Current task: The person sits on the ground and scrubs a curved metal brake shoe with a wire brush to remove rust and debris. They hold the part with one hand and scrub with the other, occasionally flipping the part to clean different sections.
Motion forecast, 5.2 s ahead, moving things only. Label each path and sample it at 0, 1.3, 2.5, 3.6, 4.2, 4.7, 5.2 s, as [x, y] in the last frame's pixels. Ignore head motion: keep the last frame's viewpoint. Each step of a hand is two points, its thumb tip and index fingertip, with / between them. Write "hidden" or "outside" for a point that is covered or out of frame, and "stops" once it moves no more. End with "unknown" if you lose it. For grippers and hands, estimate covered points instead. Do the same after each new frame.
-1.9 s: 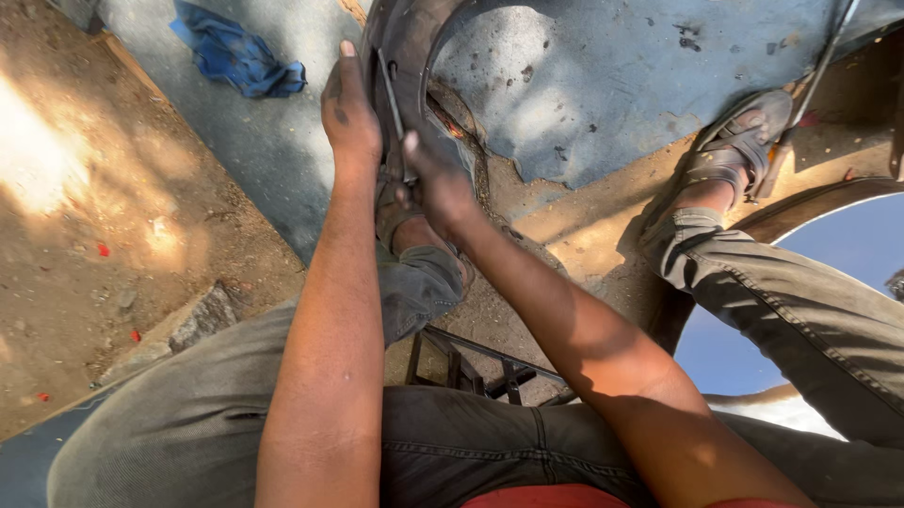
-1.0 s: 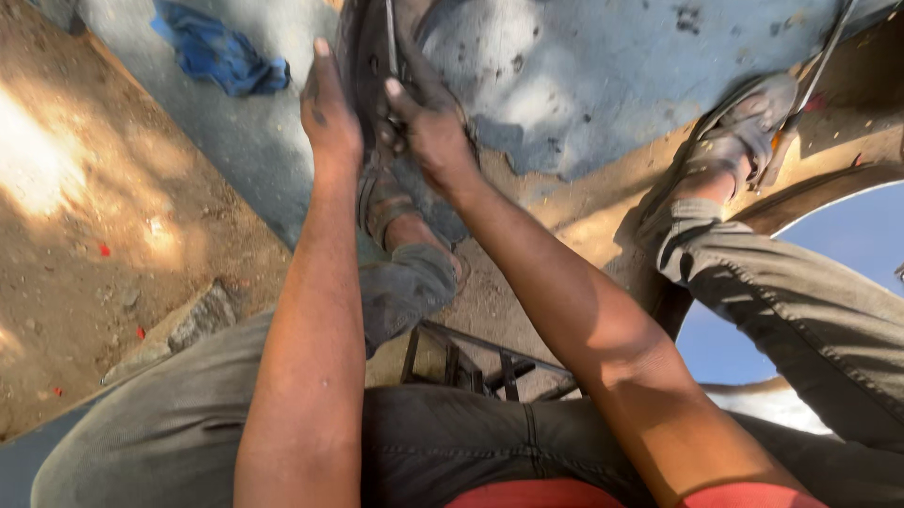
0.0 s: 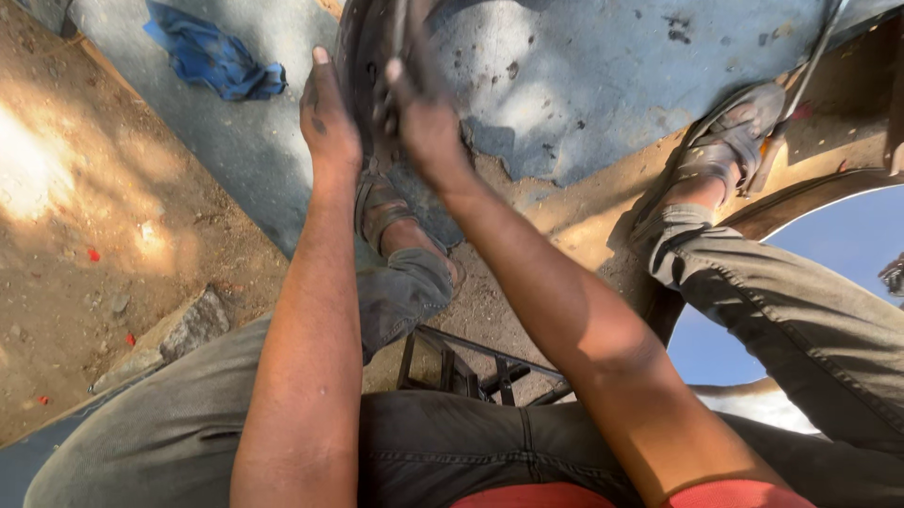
curved metal brake shoe: [381, 23] [388, 43] [389, 74] [385, 41] [384, 36] [380, 26] outside
flat metal scraping tool: [398, 28] [461, 168] [372, 127] [377, 137] [383, 178] [398, 45] [362, 113]
left hand: [314, 58]/[330, 50] [320, 61]/[332, 49] [305, 67]/[353, 60] [326, 64]/[359, 64] [318, 61]/[352, 56] [320, 63]/[355, 57] [327, 64]/[363, 71]
right hand: [391, 74]/[419, 29] [476, 212]/[465, 192] [382, 176]/[376, 123] [391, 193]/[397, 170] [397, 216]/[392, 164] [391, 92]/[396, 113] [358, 156]/[368, 75]

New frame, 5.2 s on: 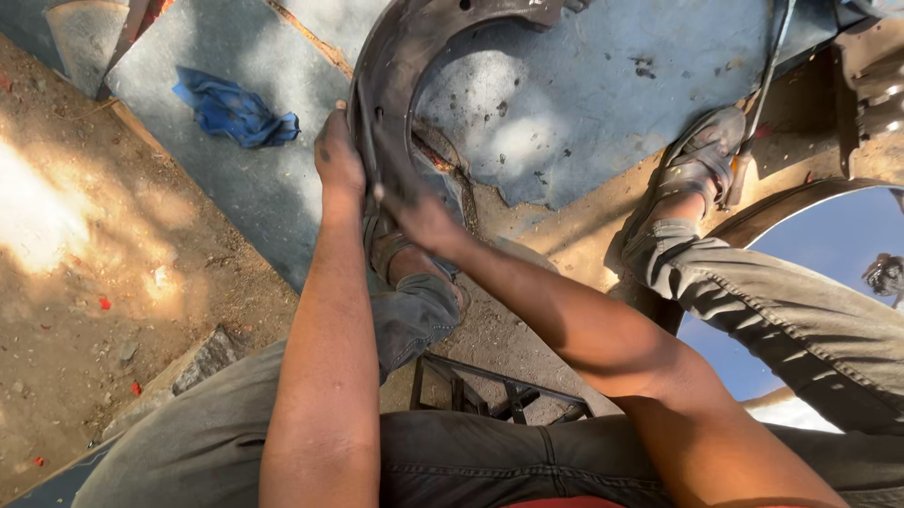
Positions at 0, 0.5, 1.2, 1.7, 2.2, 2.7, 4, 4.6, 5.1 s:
curved metal brake shoe: [398, 51] [418, 18] [416, 14] [418, 19] [410, 24] [417, 22] [426, 12] [398, 47] [393, 66]
flat metal scraping tool: [370, 147] [394, 85] [416, 42] [459, 12] [428, 31] outside outside [557, 179] [554, 194]
left hand: [333, 108]/[364, 113] [336, 102]/[362, 98] [342, 98]/[371, 98] [348, 100]/[371, 100] [343, 98]/[374, 98] [347, 99]/[373, 100] [350, 91]/[370, 89] [332, 92]/[349, 104] [334, 90]/[354, 99]
right hand: [366, 185]/[374, 114] [381, 136]/[394, 59] [394, 92]/[439, 14] [422, 58]/outside [406, 75]/[466, 5] [445, 32]/outside [620, 55]/[657, 11] [578, 206]/[577, 195] [569, 224]/[573, 200]

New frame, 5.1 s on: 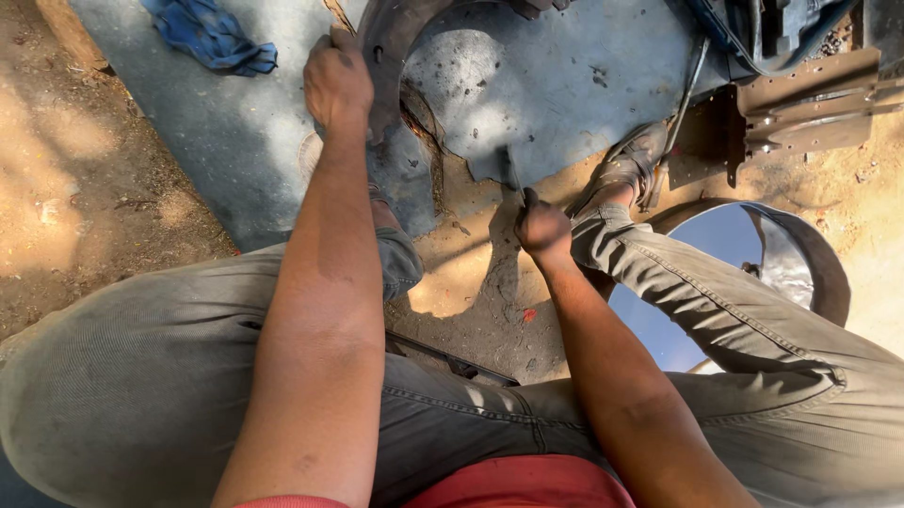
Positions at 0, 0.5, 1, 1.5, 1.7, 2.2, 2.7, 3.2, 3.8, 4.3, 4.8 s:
curved metal brake shoe: [395, 23] [401, 34] [398, 44] [397, 51] [393, 53] [397, 35] [411, 8] outside outside [402, 10] [397, 12]
flat metal scraping tool: [514, 178] [428, 156] [430, 190] [457, 207] [478, 192] [539, 164] [500, 159] outside outside outside outside
left hand: [336, 27]/[347, 46] [344, 34]/[353, 49] [342, 34]/[362, 60] [344, 28]/[353, 49] [344, 27]/[353, 44] [341, 26]/[353, 47] [339, 25]/[354, 50] [345, 31]/[356, 54] stops
right hand: [524, 206]/[530, 185] [434, 191]/[438, 165] [435, 233]/[437, 194] [471, 204]/[469, 210] [491, 192]/[494, 200] [550, 160]/[555, 159] [491, 163]/[502, 153] outside outside outside outside

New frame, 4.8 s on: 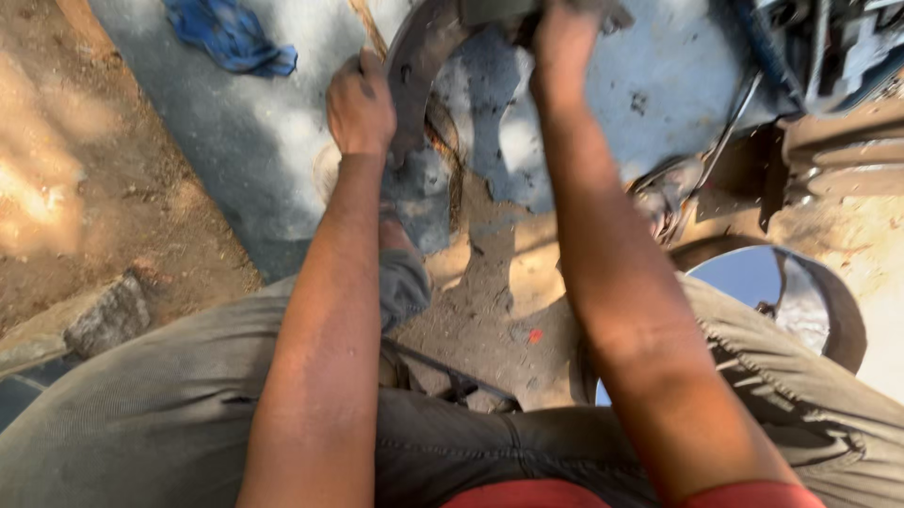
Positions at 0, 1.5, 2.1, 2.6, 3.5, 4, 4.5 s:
curved metal brake shoe: [427, 34] [423, 34] [418, 45] [417, 67] [426, 39] [422, 39] [418, 44]
flat metal scraping tool: [508, 10] [451, 57] [432, 83] [441, 99] [434, 143] [458, 100] [442, 78]
right hand: outside/[517, 21] [455, 62]/[464, 70] [433, 82]/[447, 87] [450, 87]/[460, 91] [455, 125]/[456, 135] [481, 90]/[472, 91] [459, 62]/[457, 69]

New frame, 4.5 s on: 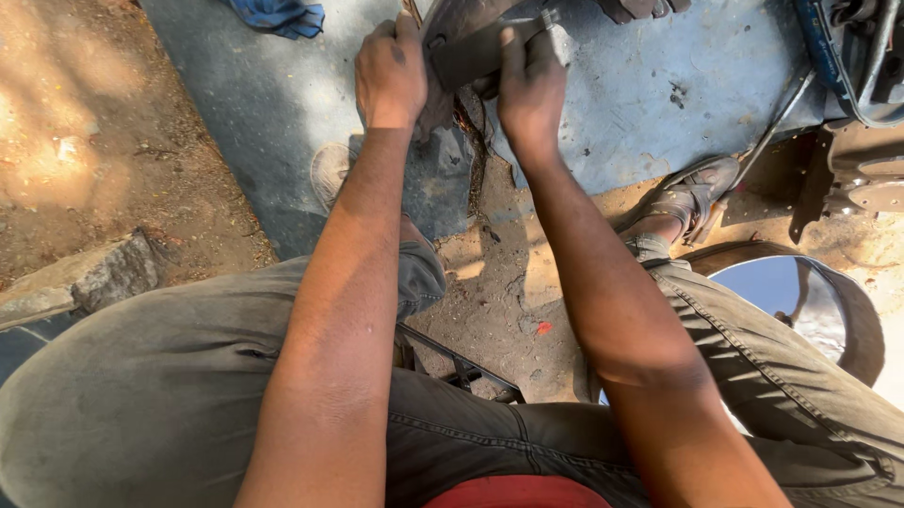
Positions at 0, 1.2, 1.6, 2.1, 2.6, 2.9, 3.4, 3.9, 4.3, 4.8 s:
curved metal brake shoe: [458, 17] [448, 24] [446, 31] [453, 33] [457, 27] [449, 28] [446, 35] [444, 38] [443, 37] [444, 45]
flat metal scraping tool: [480, 54] [465, 62] [483, 75] [514, 77] [629, 111] [618, 136] [479, 103] [488, 87] [481, 79] [501, 70]
left hand: [400, 18]/[411, 50] [398, 15]/[413, 44] [401, 15]/[412, 55] [405, 22]/[401, 41] [399, 8]/[411, 38] [394, 8]/[412, 21] [397, 10]/[413, 33] [398, 8]/[418, 26] [393, 9]/[410, 25] [392, 12]/[407, 31]
right hand: [501, 38]/[497, 46] [485, 29]/[485, 38] [503, 64]/[502, 68] [539, 69]/[538, 84] [636, 116]/[650, 106] [628, 152]/[640, 138] [463, 141]/[464, 133] [482, 104]/[480, 107] [469, 93]/[491, 91] [497, 83]/[497, 95]

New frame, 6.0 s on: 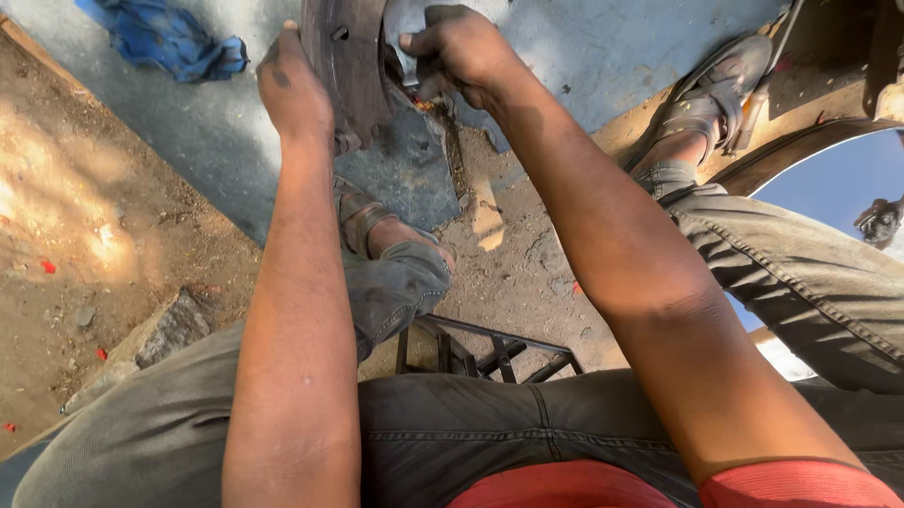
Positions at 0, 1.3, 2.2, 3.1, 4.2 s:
curved metal brake shoe: [347, 28] [354, 14] outside [343, 13] outside
flat metal scraping tool: [404, 31] [439, 12] outside [438, 1] outside
left hand: [285, 27]/[316, 36] [282, 19]/[307, 49] [277, 18]/[309, 60] [277, 25]/[308, 52] [270, 23]/[301, 41]
right hand: [415, 40]/[426, 52] outside/[466, 3] [449, 11]/[457, 23] outside outside/[428, 0]

